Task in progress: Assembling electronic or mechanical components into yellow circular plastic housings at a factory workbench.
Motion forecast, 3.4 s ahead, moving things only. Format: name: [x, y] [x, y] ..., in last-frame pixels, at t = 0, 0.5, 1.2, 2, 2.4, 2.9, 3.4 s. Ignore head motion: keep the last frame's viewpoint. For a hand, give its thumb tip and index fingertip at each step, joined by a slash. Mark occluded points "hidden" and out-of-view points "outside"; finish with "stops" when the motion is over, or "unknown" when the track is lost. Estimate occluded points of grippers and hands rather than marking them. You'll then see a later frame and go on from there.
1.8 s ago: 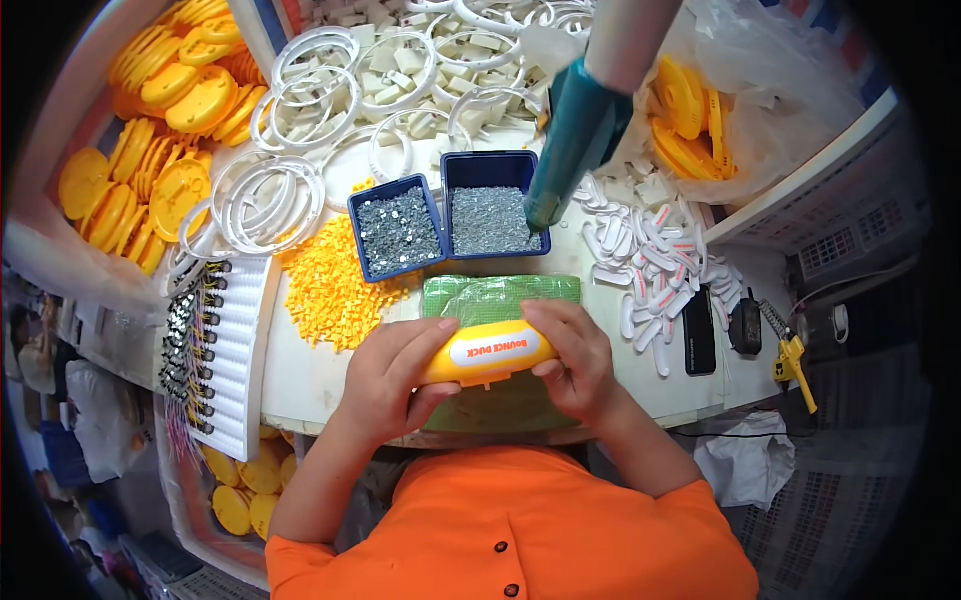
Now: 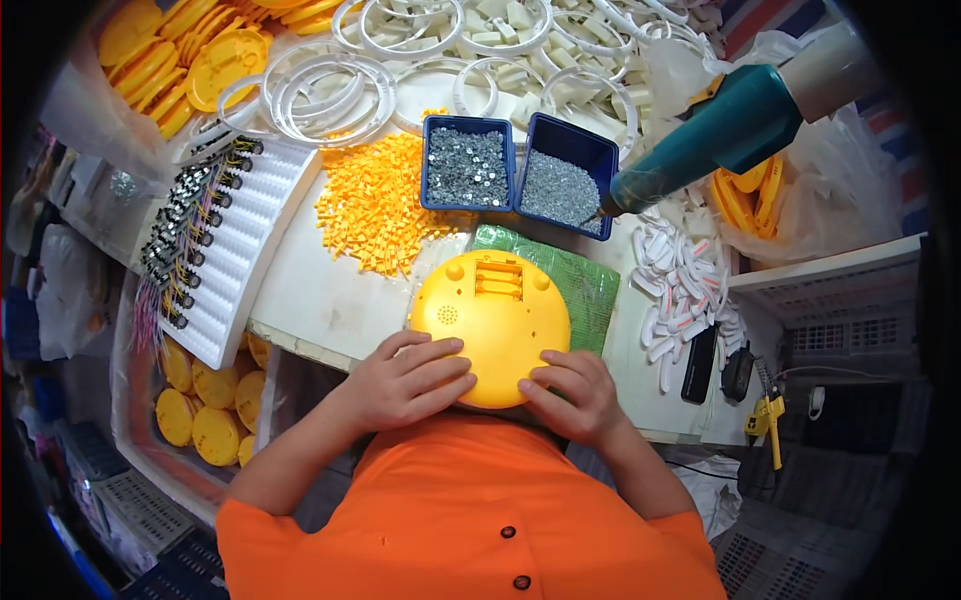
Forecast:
assembled yellow puck toy: [490, 327] [165, 327] [235, 355] [197, 301] [184, 308] [189, 301] [189, 301]
left hand: [440, 387]/[467, 375] [161, 430]/[135, 417] [221, 370]/[227, 380] [192, 333]/[200, 329] [185, 331]/[190, 327] [190, 362]/[204, 354] [192, 366]/[198, 371]
right hand: [537, 393]/[525, 380] [516, 345]/[521, 310] [415, 333]/[397, 321] [440, 330]/[434, 319] [444, 336]/[446, 329] [449, 340]/[448, 329] [434, 341]/[437, 330]

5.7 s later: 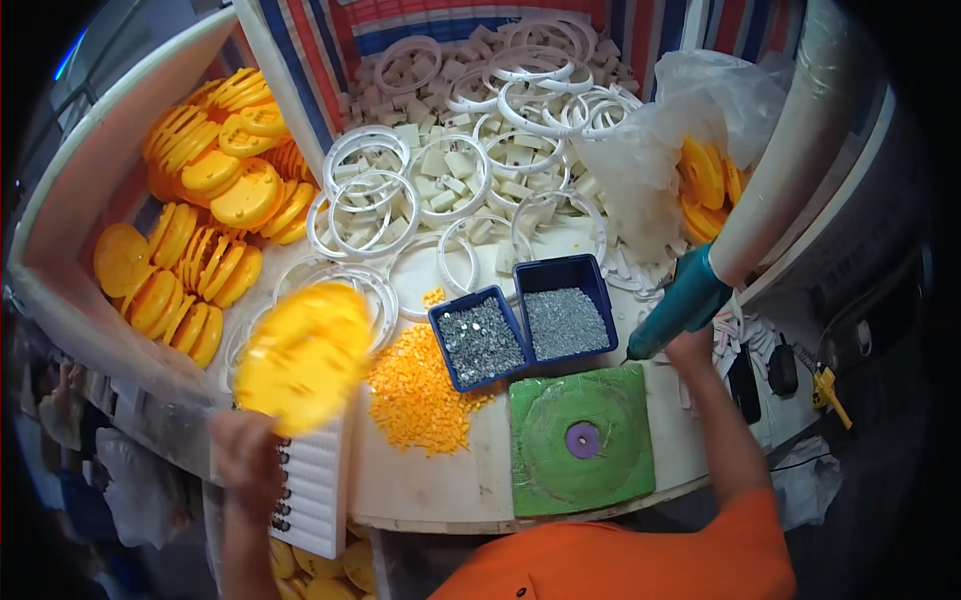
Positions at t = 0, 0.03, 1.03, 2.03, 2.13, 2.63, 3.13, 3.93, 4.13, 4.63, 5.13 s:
yellow circular housing half: [305, 358] [347, 378] [574, 450] [593, 439] [592, 441] [575, 449] [581, 444] stops
white square gearbox: hidden hidden hidden [658, 395] [654, 400] [594, 433] [578, 441] stops
left hand: [270, 432]/[269, 422] [302, 449]/[304, 441] [510, 500]/[525, 481] [596, 514]/[607, 499] [573, 499]/[587, 482] [597, 513]/[592, 511] [565, 461]/[559, 436] [580, 464]/[589, 426] [584, 462]/[595, 425] [579, 444]/[580, 410] [546, 330]/[542, 323]
right hand: [659, 316]/[663, 310] [650, 299]/[653, 293] [502, 255]/[501, 250] [680, 393]/[673, 388] [675, 398]/[668, 391] [618, 434]/[610, 427] [601, 448]/[591, 441] [619, 364]/[612, 351] [575, 336]/[575, 325] [577, 322]/[580, 318] [607, 353]/[610, 349]

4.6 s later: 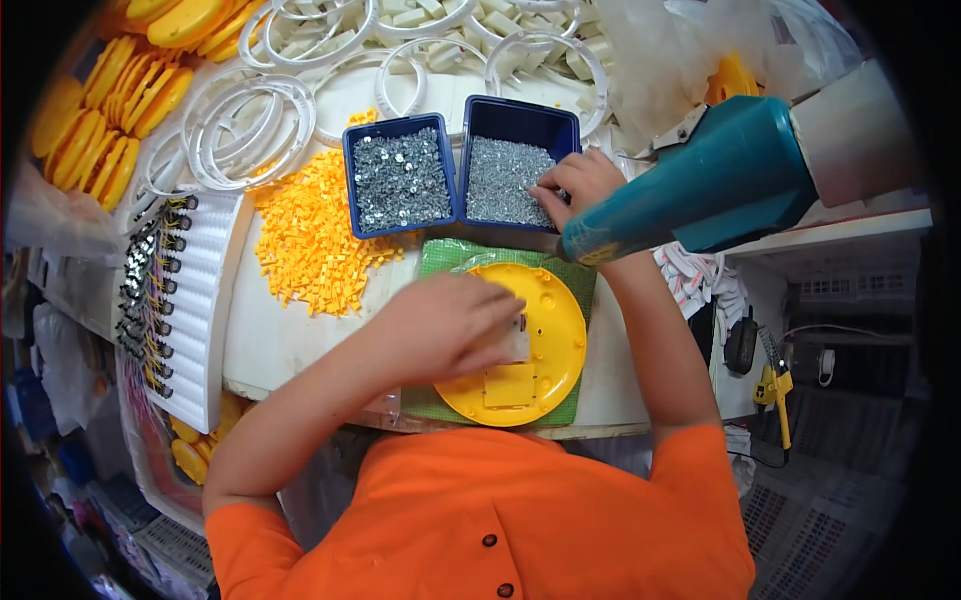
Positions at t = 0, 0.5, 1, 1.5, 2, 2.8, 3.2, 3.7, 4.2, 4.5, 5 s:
teal electric screwdriver: [703, 183] [703, 183] [703, 183] [703, 183] [703, 183] [703, 183] [703, 183] [703, 183] [665, 169] [680, 283] [621, 378]
left hand: [500, 341]/[512, 298] [496, 185]/[493, 176] [460, 292]/[472, 280] [471, 328]/[475, 317] [491, 181]/[491, 171] [447, 314]/[453, 304] [474, 362]/[475, 354] [479, 366]/[477, 355] [499, 371]/[513, 313] [507, 366]/[514, 299] [519, 367]/[525, 297]
right hand: [538, 189]/[544, 186] [565, 239]/[571, 234] [525, 316]/[530, 312] [548, 212]/[554, 203] [548, 192]/[548, 185] [537, 362]/[532, 352] [536, 360]/[539, 350] [540, 358]/[540, 345] [695, 305]/[559, 177] [686, 358]/[585, 249] [638, 376]/[536, 342]

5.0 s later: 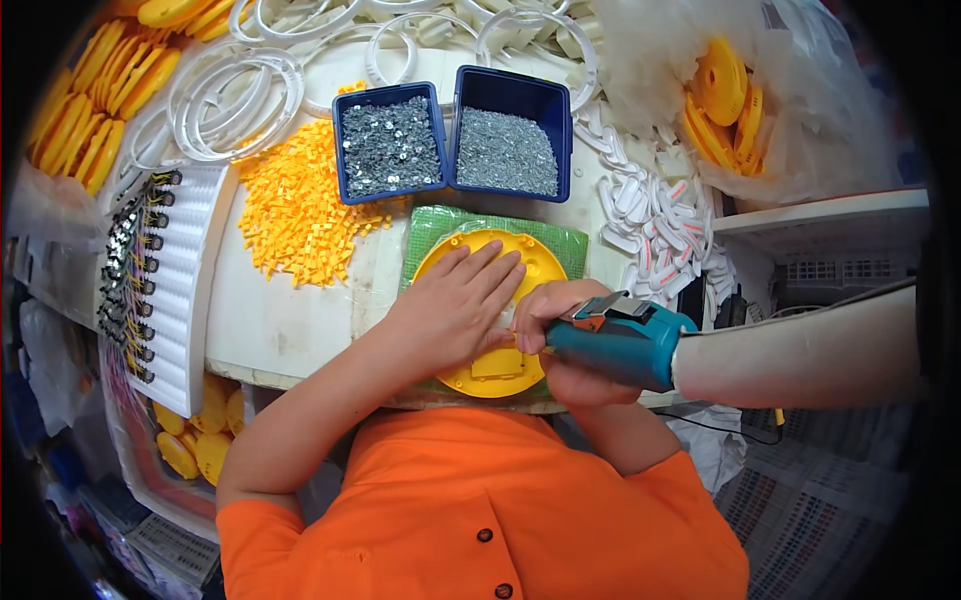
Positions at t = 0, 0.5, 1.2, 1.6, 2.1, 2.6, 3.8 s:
teal electric screwdriver: [619, 342] [647, 259] [610, 244] [571, 262] [618, 332] [629, 337] [716, 178]
left hand: [511, 337]/[516, 266] [461, 377]/[478, 320] [457, 379]/[474, 330] [463, 377]/[479, 329] [462, 375]/[464, 332] [460, 373]/[466, 331] [129, 312]/[121, 304]
right hand: [638, 334]/[532, 303] [703, 293]/[564, 198] [666, 271]/[535, 207] [596, 258]/[484, 235] [668, 339]/[521, 272] [645, 336]/[522, 280] [728, 236]/[718, 188]

